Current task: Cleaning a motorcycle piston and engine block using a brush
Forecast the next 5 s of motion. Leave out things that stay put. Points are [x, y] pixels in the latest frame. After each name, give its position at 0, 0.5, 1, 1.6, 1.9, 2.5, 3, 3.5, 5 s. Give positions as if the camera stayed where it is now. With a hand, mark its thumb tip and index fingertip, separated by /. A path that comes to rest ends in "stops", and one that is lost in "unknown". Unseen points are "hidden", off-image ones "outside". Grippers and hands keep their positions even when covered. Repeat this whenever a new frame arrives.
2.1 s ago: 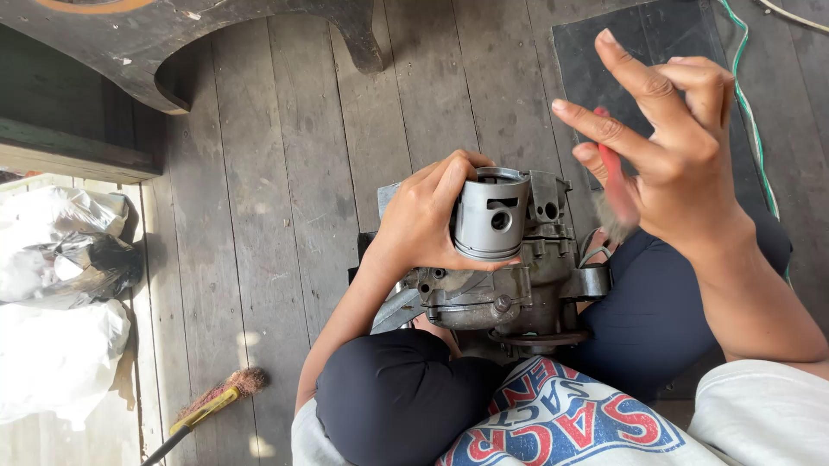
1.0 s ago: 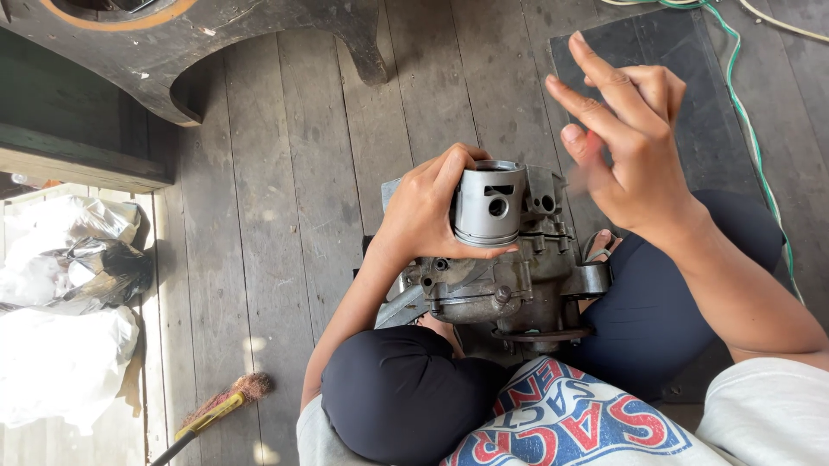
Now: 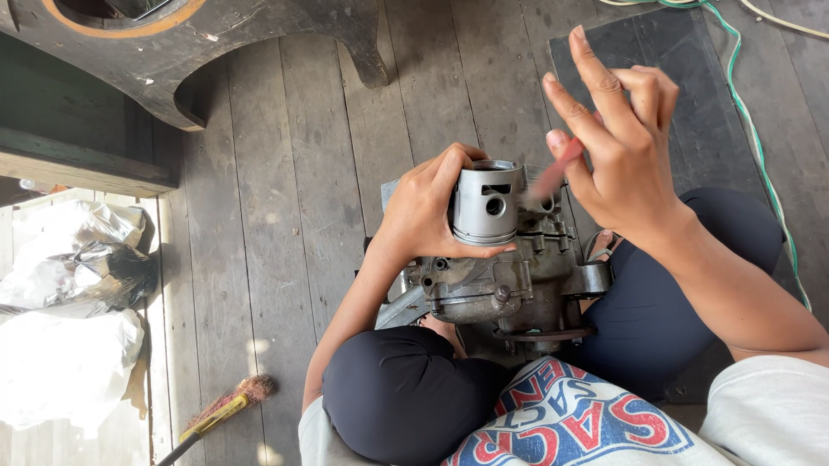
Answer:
red-handled wire brush: [558, 167] [548, 178] [543, 174] [585, 170] [548, 179] [532, 181] [538, 185] [550, 195] [548, 202]
right hand: [552, 126]/[540, 81] [551, 128]/[523, 95] [561, 133]/[537, 88] [562, 141]/[551, 92] [569, 122]/[542, 95] [554, 135]/[508, 119] [564, 127]/[520, 116] [575, 134]/[523, 123] [560, 133]/[521, 128]

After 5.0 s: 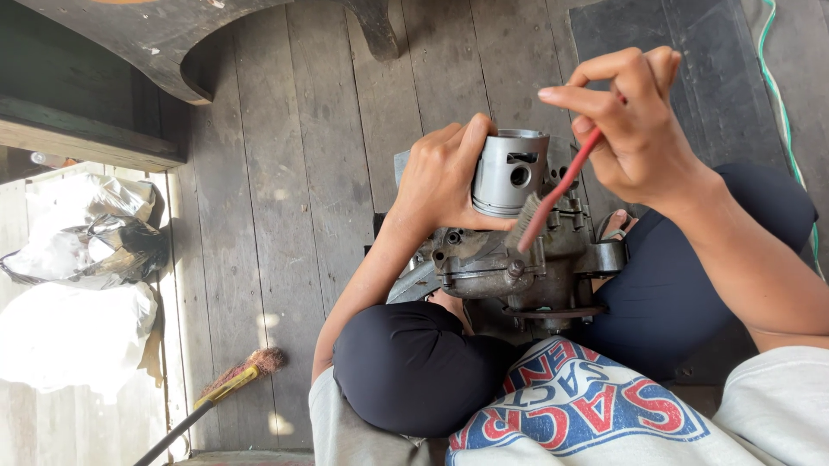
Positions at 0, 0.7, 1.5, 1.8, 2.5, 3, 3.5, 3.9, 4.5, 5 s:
red-handled wire brush: [569, 177] [550, 154] [553, 151] [572, 151] [563, 158] [618, 139] [567, 150] [802, 23] [788, 147] [633, 138]
left hand: [529, 203]/[487, 140] [537, 220]/[488, 145] [536, 213]/[489, 144] [538, 212]/[491, 146] [534, 209]/[491, 147] [539, 209]/[490, 143] [538, 212]/[489, 146] [536, 217]/[488, 151] [535, 213]/[484, 148] [536, 216]/[486, 158]
right hand: [584, 104]/[544, 98] [586, 115]/[581, 77] [563, 105]/[541, 75] [566, 105]/[533, 71] [570, 95]/[555, 61] [558, 106]/[533, 64] [566, 103]/[551, 92] [723, 16]/outside [725, 90]/[663, 108] [590, 140]/[565, 162]

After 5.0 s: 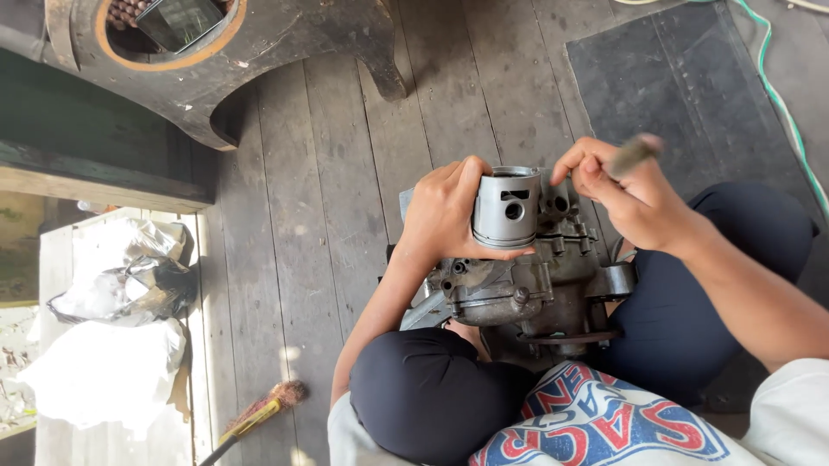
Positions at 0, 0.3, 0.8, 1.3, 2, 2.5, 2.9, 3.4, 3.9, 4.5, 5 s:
red-handled wire brush: [622, 160] [686, 136] [576, 234] [558, 199] [567, 199] [565, 192] [581, 208] [580, 177] [580, 187] [563, 182] [570, 179]
left hand: [534, 238]/[482, 186] [531, 239]/[479, 185] [524, 250]/[476, 188] [532, 250]/[480, 185] [530, 246]/[473, 182] [531, 249]/[475, 183] [529, 247]/[476, 182] [531, 247]/[474, 186] [528, 248]/[468, 190] [523, 254]/[478, 183] [521, 256]/[477, 186]
right hand: [579, 164]/[558, 185] [609, 121]/[580, 142] [582, 211]/[563, 157] [562, 185]/[564, 131] [567, 185]/[576, 128] [563, 183]/[575, 124] [576, 203]/[592, 127] [572, 174]/[592, 109] [587, 168]/[577, 172] [563, 176]/[575, 159] [573, 172]/[600, 159]

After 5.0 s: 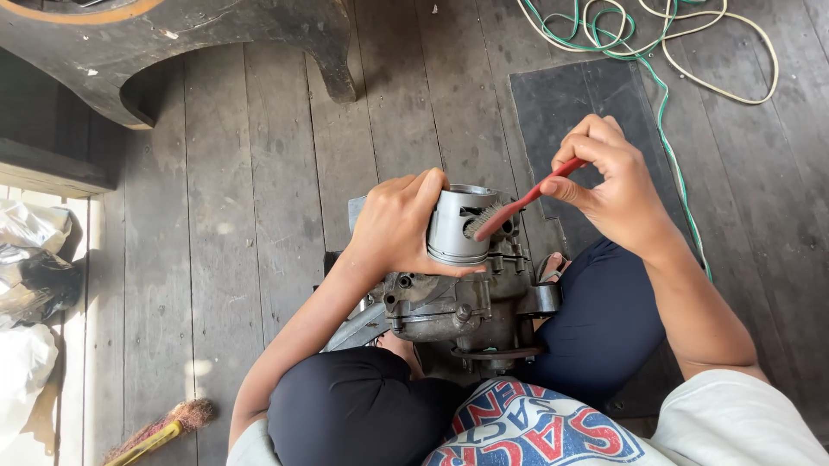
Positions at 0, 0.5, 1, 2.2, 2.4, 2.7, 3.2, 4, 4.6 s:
red-handled wire brush: [528, 197] [517, 207] [566, 149] [572, 119] [580, 138] [520, 204] [534, 191] [523, 208] [523, 196]
right hand: [532, 190]/[555, 181] [519, 198]/[546, 189] [569, 144]/[601, 143] [576, 114]/[613, 116] [590, 129]/[606, 130] [525, 200]/[548, 177] [533, 189]/[577, 167] [524, 212]/[557, 192] [529, 193]/[555, 188]

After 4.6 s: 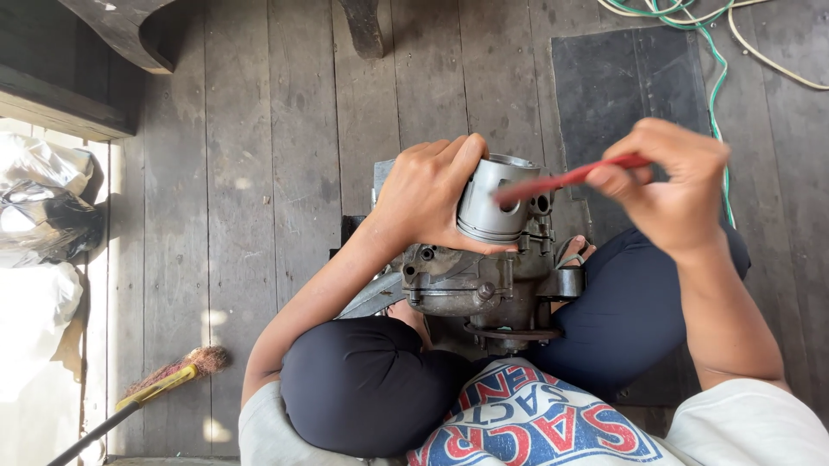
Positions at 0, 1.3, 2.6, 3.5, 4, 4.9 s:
red-handled wire brush: [570, 179] [556, 201] [542, 226] [579, 177] [545, 210] [549, 203]
left hand: [518, 241]/[470, 168] [514, 245]/[471, 168] [506, 226]/[470, 167] [519, 240]/[472, 170] [515, 242]/[469, 168] [513, 246]/[468, 169]
right hand: [579, 175]/[606, 173] [574, 195]/[593, 197] [558, 218]/[588, 212] [597, 171]/[622, 180] [565, 205]/[588, 202] [564, 203]/[586, 200]

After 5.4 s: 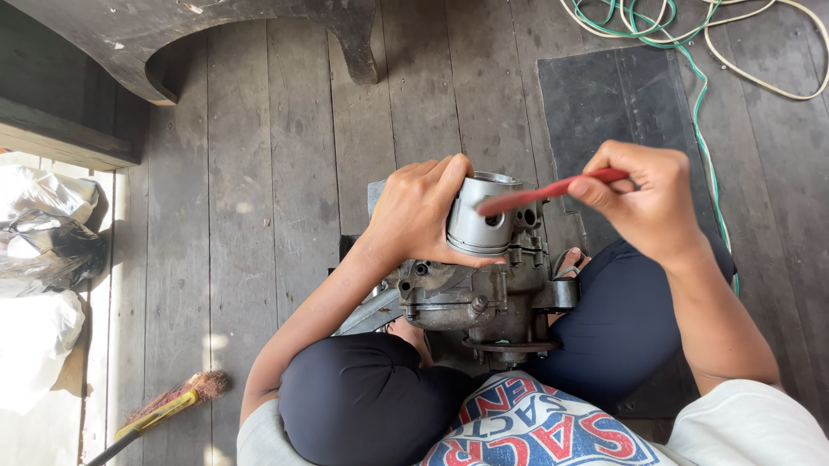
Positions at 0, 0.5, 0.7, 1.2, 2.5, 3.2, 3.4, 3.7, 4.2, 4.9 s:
red-handled wire brush: [552, 190] [524, 230] [546, 192] [527, 220] [546, 194] [533, 212] [538, 213] [555, 192] [530, 235] [559, 193]
right hand: [566, 188]/[588, 193] [539, 228]/[561, 223] [562, 189]/[583, 196] [542, 218]/[567, 217] [559, 193]/[579, 198] [547, 213]/[571, 214] [551, 212]/[576, 215] [566, 191]/[591, 195] [544, 235]/[568, 223] [564, 198]/[591, 199]

